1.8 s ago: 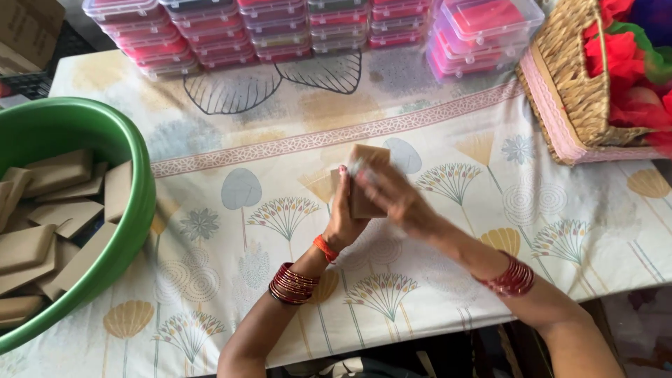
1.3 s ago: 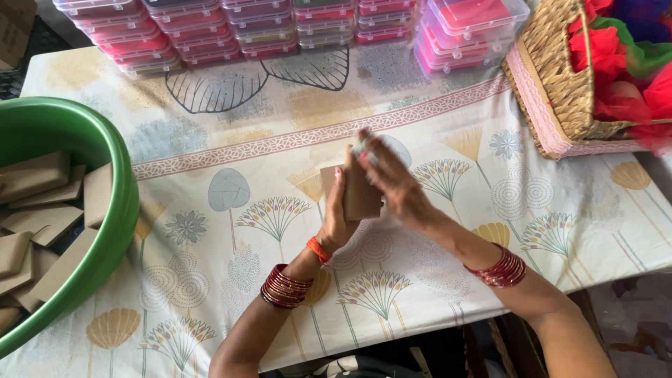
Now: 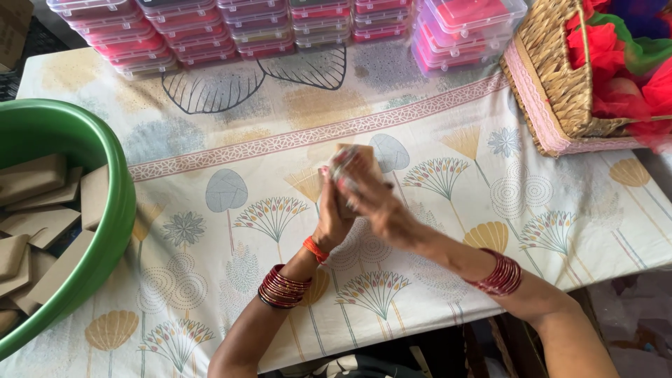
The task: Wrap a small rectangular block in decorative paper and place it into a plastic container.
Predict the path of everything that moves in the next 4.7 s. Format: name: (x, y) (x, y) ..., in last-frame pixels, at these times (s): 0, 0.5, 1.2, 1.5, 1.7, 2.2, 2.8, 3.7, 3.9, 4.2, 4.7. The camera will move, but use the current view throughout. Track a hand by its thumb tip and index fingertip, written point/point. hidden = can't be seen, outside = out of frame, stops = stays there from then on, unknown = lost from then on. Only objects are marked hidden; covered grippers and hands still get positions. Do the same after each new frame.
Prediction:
tan rectangular block: (355, 178) (360, 181) (333, 171) (358, 182) (324, 167) (328, 170) (318, 165) (368, 188) (328, 169) (365, 186) (342, 169)
small patterned cloth rag: (346, 168) (361, 171) (338, 182) (369, 148) (340, 181) (347, 178) (343, 180) (382, 140) (350, 173) (383, 144) (365, 155)
left hand: (377, 198)/(353, 183) (329, 179)/(356, 169) (322, 172)/(344, 171) (348, 176)/(354, 176) (319, 166)/(321, 162) (322, 166)/(300, 152) (314, 163)/(291, 149) (359, 181)/(336, 153) (327, 167)/(305, 148) (358, 181)/(333, 151) (344, 174)/(319, 156)
right hand: (374, 193)/(340, 182) (361, 195)/(351, 176) (365, 202)/(334, 194) (387, 169)/(373, 146) (373, 198)/(341, 182) (375, 200)/(347, 179) (366, 199)/(348, 179) (392, 167)/(386, 140) (371, 197)/(353, 173) (390, 167)/(380, 142) (382, 177)/(367, 152)

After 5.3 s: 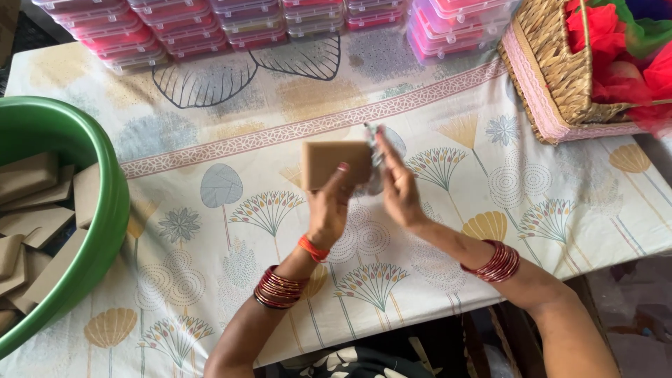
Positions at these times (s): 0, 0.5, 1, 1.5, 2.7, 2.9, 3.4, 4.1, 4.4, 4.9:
tan rectangular block: (336, 165) (323, 161) (305, 155) (325, 170) (357, 173) (361, 184) (356, 178) (359, 176) (343, 167) (328, 160)
small patterned cloth rag: (375, 158) (361, 167) (343, 182) (334, 174) (332, 171) (358, 148) (348, 152) (338, 162) (341, 166) (325, 180)
left hand: (342, 170)/(332, 156) (332, 166)/(329, 157) (314, 158)/(311, 154) (326, 165)/(319, 155) (329, 176)/(358, 169) (338, 175)/(361, 167) (332, 175)/(355, 163) (347, 190)/(351, 170) (322, 175)/(341, 159) (303, 170)/(335, 156)
right hand: (381, 168)/(379, 138) (371, 181)/(364, 150) (362, 200)/(350, 177) (360, 200)/(341, 180) (364, 186)/(330, 186) (379, 173)/(347, 160) (380, 180)/(344, 163) (369, 178)/(342, 169) (370, 186)/(335, 179) (363, 199)/(328, 195)

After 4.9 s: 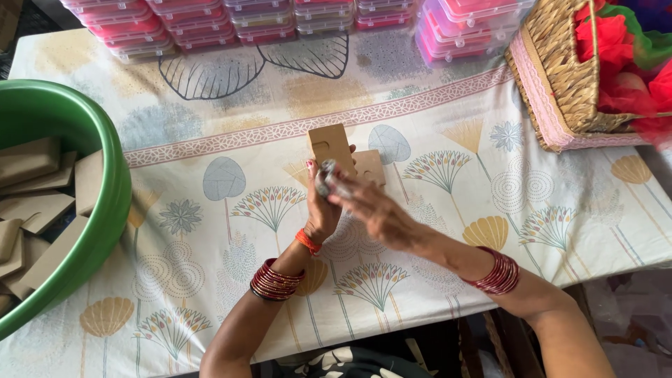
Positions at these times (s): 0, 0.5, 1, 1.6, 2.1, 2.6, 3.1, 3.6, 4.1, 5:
tan rectangular block: (333, 160) (342, 164) (352, 170) (358, 170) (347, 169) (342, 167) (340, 166) (344, 168) (349, 169) (361, 184)
small patterned cloth rag: (331, 180) (333, 188) (334, 178) (329, 186) (326, 189) (322, 192) (321, 193) (324, 197) (333, 183) (366, 140)
left hand: (308, 169)/(340, 155) (318, 175)/(345, 163) (330, 179)/(354, 170) (334, 192)/(352, 175) (322, 179)/(348, 169) (319, 177)/(344, 162) (327, 172)/(350, 162) (321, 189)/(341, 179) (323, 175)/(355, 167) (337, 174)/(359, 168)
right hand: (368, 200)/(333, 194) (363, 203)/(323, 203) (364, 209)/(327, 198) (363, 209)/(323, 205) (356, 210)/(321, 203) (348, 209)/(319, 210) (350, 208)/(316, 210) (350, 209)/(318, 209) (361, 209)/(325, 199) (380, 172)/(353, 151)

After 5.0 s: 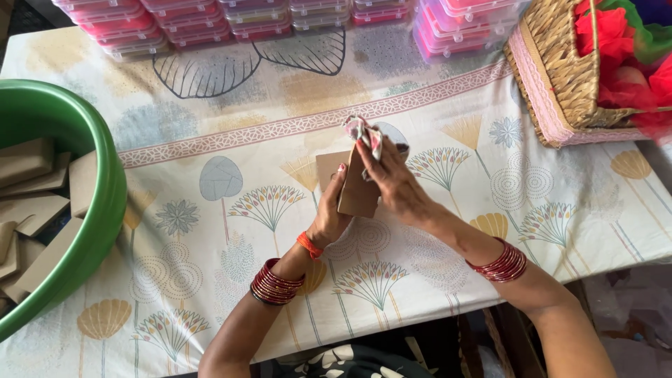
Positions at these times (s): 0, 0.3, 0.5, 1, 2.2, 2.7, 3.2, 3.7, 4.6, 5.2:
tan rectangular block: (361, 182) (351, 166) (360, 180) (358, 179) (349, 170) (342, 162) (358, 174) (366, 182) (357, 173) (365, 180)
small patterned cloth rag: (366, 136) (332, 189) (370, 138) (366, 139) (356, 156) (351, 157) (366, 146) (373, 143) (357, 154) (378, 136)
left hand: (337, 171)/(359, 165) (320, 173)/(354, 170) (334, 170)/(359, 165) (334, 171)/(357, 165) (323, 168)/(348, 160) (312, 164)/(337, 159) (335, 168)/(360, 166) (342, 172)/(364, 161) (332, 173)/(352, 158) (344, 173)/(365, 165)
right hand: (380, 169)/(353, 148) (360, 205)/(321, 201) (378, 167)/(356, 150) (377, 174)/(354, 153) (367, 187)/(342, 169) (369, 186)/(339, 172) (371, 173)/(352, 161) (382, 174)/(350, 159) (362, 178)/(343, 167) (380, 166)/(360, 145)

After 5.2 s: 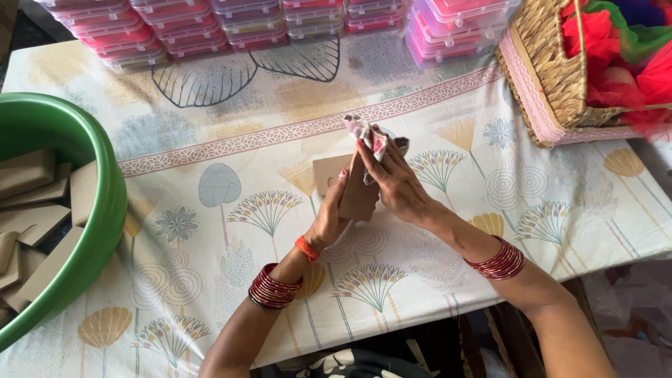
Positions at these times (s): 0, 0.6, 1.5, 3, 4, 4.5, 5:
tan rectangular block: (360, 184) (357, 183) (359, 187) (356, 173) (346, 169) stops
small patterned cloth rag: (371, 140) (366, 147) (362, 153) (336, 181) (328, 199) (328, 194) (336, 184)
left hand: (339, 177)/(360, 169) (334, 176)/(357, 166) (338, 182)/(359, 170) (334, 180)/(357, 171) (317, 172)/(350, 173) (318, 173)/(346, 164) (318, 172)/(346, 169)
right hand: (375, 169)/(353, 149) (376, 179)/(349, 161) (363, 182)/(342, 166) (349, 199)/(324, 194) (345, 215)/(319, 211) (346, 208)/(319, 206) (350, 203)/(327, 194)

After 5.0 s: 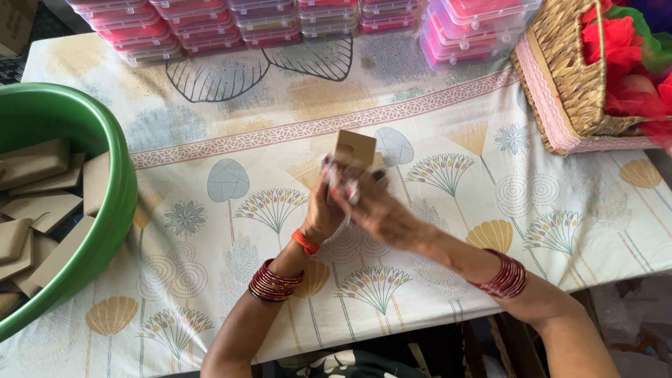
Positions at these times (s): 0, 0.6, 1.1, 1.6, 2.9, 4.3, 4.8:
tan rectangular block: (353, 166) (348, 165) (348, 165) (347, 164) (339, 163) (335, 163) (342, 168)
small patterned cloth rag: (343, 181) (333, 199) (335, 193) (341, 184) (355, 169) (362, 169) (370, 162)
left hand: (325, 168)/(354, 166) (329, 172)/(354, 165) (313, 167)/(350, 162) (310, 167)/(349, 157) (333, 168)/(334, 151) (329, 165)/(317, 149) (336, 168)/(324, 150)
right hand: (357, 200)/(334, 191) (350, 215)/(323, 210) (351, 214)/(325, 206) (357, 205)/(333, 196) (375, 186)/(351, 170) (372, 196)/(366, 160) (374, 197)/(368, 157)

